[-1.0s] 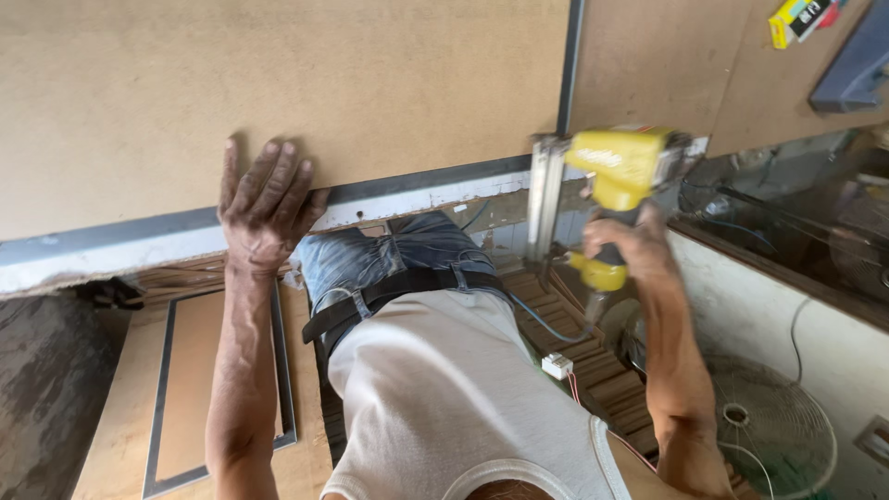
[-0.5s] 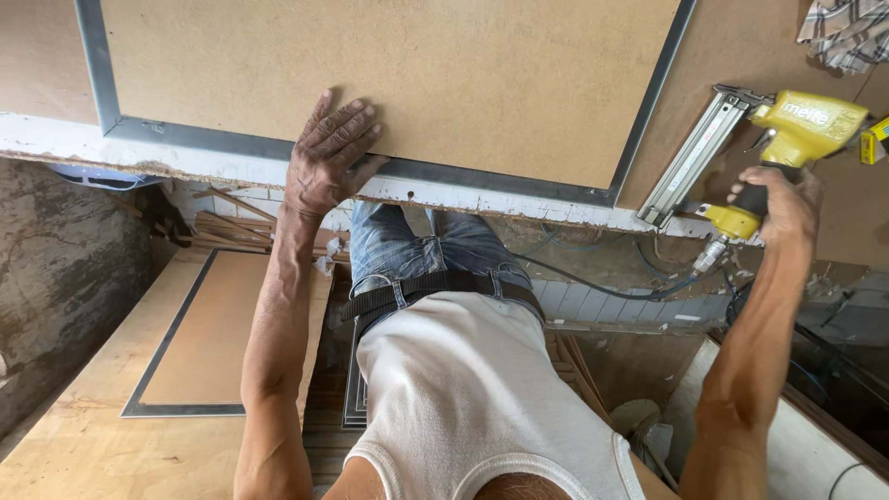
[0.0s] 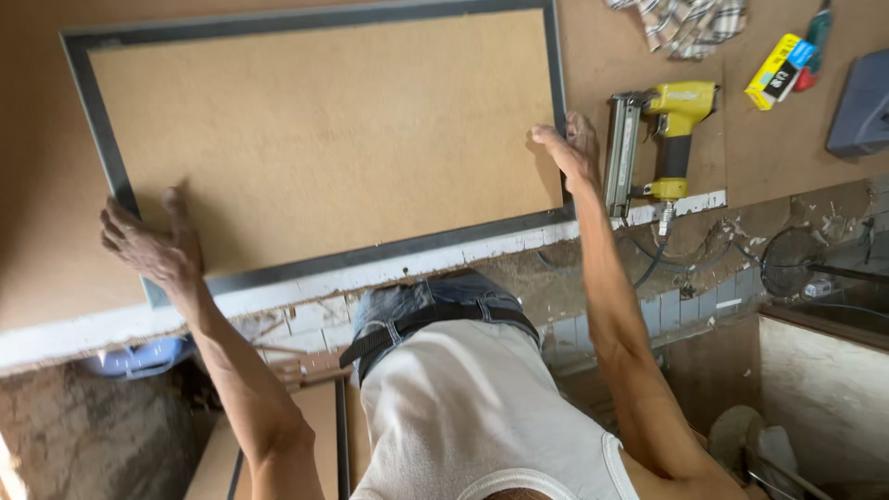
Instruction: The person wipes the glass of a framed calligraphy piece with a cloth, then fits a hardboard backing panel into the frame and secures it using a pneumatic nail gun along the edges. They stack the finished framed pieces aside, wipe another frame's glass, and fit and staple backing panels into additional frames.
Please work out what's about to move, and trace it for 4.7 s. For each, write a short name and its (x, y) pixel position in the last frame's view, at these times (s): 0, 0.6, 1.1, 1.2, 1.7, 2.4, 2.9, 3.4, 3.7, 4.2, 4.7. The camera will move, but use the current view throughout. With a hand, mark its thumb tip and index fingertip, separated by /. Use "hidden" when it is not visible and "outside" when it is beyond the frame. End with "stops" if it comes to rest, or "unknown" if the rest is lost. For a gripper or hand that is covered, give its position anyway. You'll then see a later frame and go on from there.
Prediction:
white and gold framed calligraphy piece: (333, 139) (370, 209) (381, 144) (401, 128) (434, 134) (395, 165) (388, 168) (384, 171) (380, 173) (385, 189) (383, 168)
left hand: (195, 173)/(121, 168) (116, 286)/(153, 245) (219, 227)/(247, 218) (243, 220)/(269, 210) (163, 186)/(148, 173) (259, 204)/(204, 183) (454, 196)/(406, 147) (404, 190)/(344, 150) (491, 190)/(446, 138) (460, 167)/(407, 130) (172, 146)/(147, 149)
right hand: (535, 125)/(564, 105) (739, 144)/(714, 128) (613, 230)/(611, 228) (618, 230)/(616, 225) (624, 189)/(622, 187) (593, 165)/(584, 149) (587, 169)/(578, 158) (581, 174)/(576, 164) (578, 174)/(577, 167) (578, 184)/(574, 176) (451, 242)/(453, 179)

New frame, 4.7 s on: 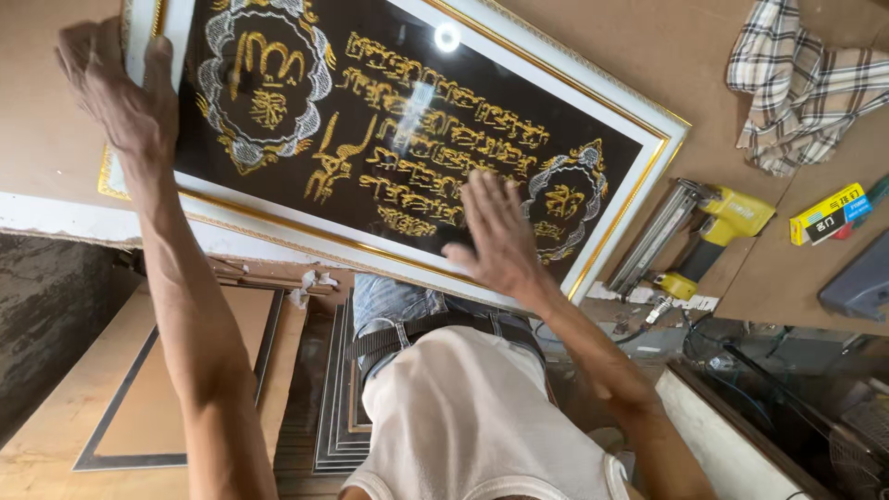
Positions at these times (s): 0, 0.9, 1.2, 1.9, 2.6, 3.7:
white and gold framed calligraphy piece: (413, 136) (413, 139) (413, 136) (416, 131) (424, 132) (394, 126)
left hand: (156, 5)/outside (183, 38)/(156, 22) (189, 39)/(160, 20) (185, 34)/(155, 9) (174, 21)/(144, 7) (153, 19)/(128, 7)
right hand: (453, 246)/(483, 179) (388, 213)/(429, 129) (370, 210)/(408, 120) (345, 199)/(377, 105) (404, 154)/(451, 57) (390, 134)/(445, 27)

